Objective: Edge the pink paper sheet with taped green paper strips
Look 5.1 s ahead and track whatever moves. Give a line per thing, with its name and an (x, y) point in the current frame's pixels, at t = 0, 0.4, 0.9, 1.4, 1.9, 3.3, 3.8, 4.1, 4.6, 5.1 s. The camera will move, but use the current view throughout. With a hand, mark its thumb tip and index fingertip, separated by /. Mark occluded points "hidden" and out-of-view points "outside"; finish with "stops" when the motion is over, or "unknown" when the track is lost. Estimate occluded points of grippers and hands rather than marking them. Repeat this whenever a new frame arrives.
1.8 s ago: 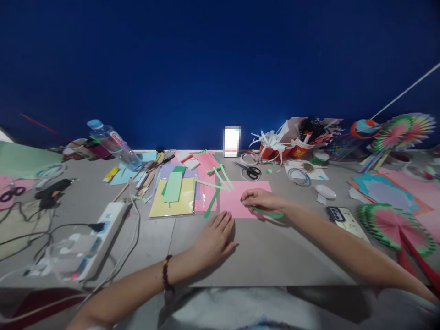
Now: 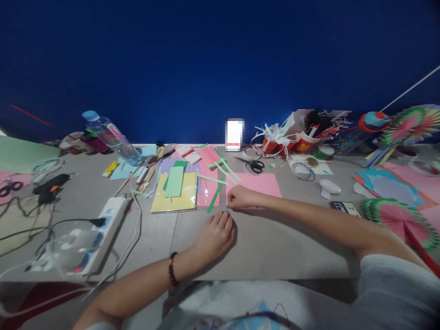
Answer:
left hand: (231, 229)/(233, 220) (232, 229)/(233, 219) (232, 229)/(233, 218) (232, 229)/(233, 218) (230, 226)/(231, 218) (228, 227)/(233, 215) stops
right hand: (232, 207)/(231, 209) (233, 208)/(231, 209) (232, 207)/(231, 208) (233, 207)/(230, 208) (233, 208)/(231, 209) (242, 210)/(233, 206) (249, 209)/(250, 205) (252, 207)/(251, 206) (253, 209)/(251, 207) (251, 206)/(250, 204)

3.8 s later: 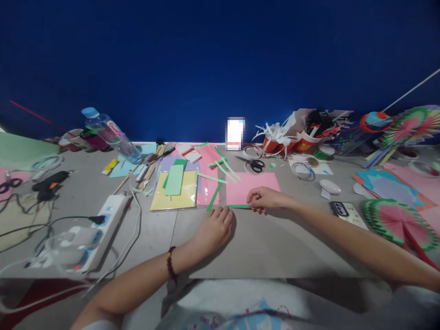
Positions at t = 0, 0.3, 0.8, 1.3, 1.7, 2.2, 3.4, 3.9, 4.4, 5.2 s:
green paper strip: (245, 207) (245, 207) (245, 207) (245, 206) (235, 202) (227, 197) (222, 198) (222, 198) (224, 193) (238, 208)
left hand: (229, 224)/(234, 213) (229, 223)/(234, 209) (230, 222)/(233, 210) (229, 223)/(235, 211) (229, 223)/(234, 208) (228, 222)/(233, 207) (228, 222)/(234, 208) (229, 222)/(233, 208) (228, 212)/(232, 209) (221, 208)/(223, 217)
right hand: (249, 208)/(249, 204) (251, 207)/(251, 205) (252, 208)/(251, 206) (251, 206)/(249, 203) (237, 199)/(235, 197) (226, 197)/(223, 194) (212, 192)/(213, 188) (211, 188)/(212, 184) (223, 184)/(225, 179) (247, 205)/(243, 198)

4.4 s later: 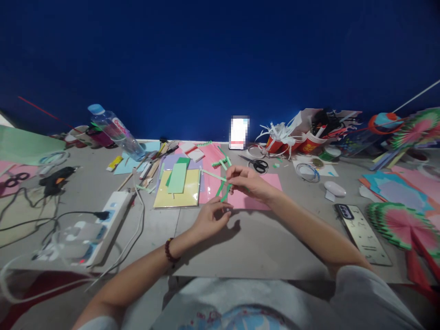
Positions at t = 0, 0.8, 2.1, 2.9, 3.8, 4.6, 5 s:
green paper strip: (227, 192) (241, 208) (252, 213) (249, 209) stops
left hand: (230, 211)/(234, 209) (224, 207)/(225, 216) (222, 212)/(224, 214) (223, 217)/(226, 213) (223, 217)/(226, 212) (222, 216)/(226, 211) (224, 217)/(228, 206)
right hand: (227, 183)/(229, 179) (250, 205)/(246, 198) (232, 207)/(238, 209) stops

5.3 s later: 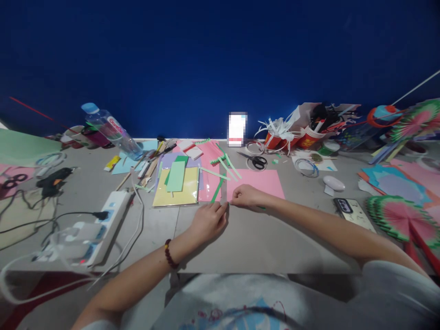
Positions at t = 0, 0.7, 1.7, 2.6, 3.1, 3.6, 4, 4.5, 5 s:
left hand: (223, 213)/(227, 204) (222, 214)/(226, 205) (221, 214)/(226, 206) (220, 214)/(225, 205) (220, 214)/(226, 205) (219, 214)/(226, 205) (220, 213)/(226, 205) (223, 210)/(224, 208) (239, 219)/(243, 209)
right hand: (231, 203)/(236, 205) (235, 203)/(237, 205) (244, 205)/(247, 200) stops

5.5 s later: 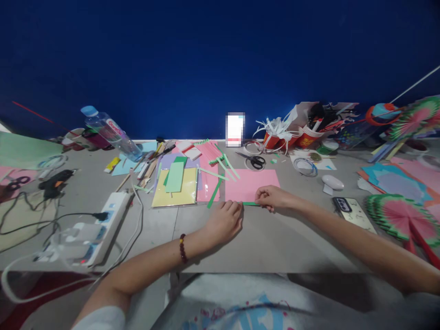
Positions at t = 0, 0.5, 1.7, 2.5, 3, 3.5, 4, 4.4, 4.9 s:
right hand: (254, 205)/(257, 202) (255, 203)/(256, 203) (255, 204)/(257, 203) (257, 202)/(260, 201) (251, 219)/(244, 206) (269, 222)/(263, 205) (256, 224)/(249, 205) stops

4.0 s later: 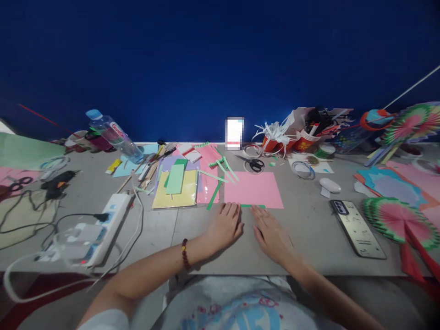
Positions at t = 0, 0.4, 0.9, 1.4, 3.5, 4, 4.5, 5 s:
green paper strip: (216, 163) (216, 163) (216, 163) (216, 163) (220, 161) (220, 156) (222, 147) (226, 151)
pale green backing strip: (230, 170) (230, 170) (230, 170) (230, 170) (230, 170) (228, 172) (236, 158) (238, 159)
left hand: (242, 223)/(241, 206) (238, 223)/(240, 206) (239, 224)/(240, 208) (237, 222)/(236, 206) (222, 163)/(224, 163) (219, 155)/(219, 156) (222, 146)/(216, 147) (229, 154)/(224, 152)

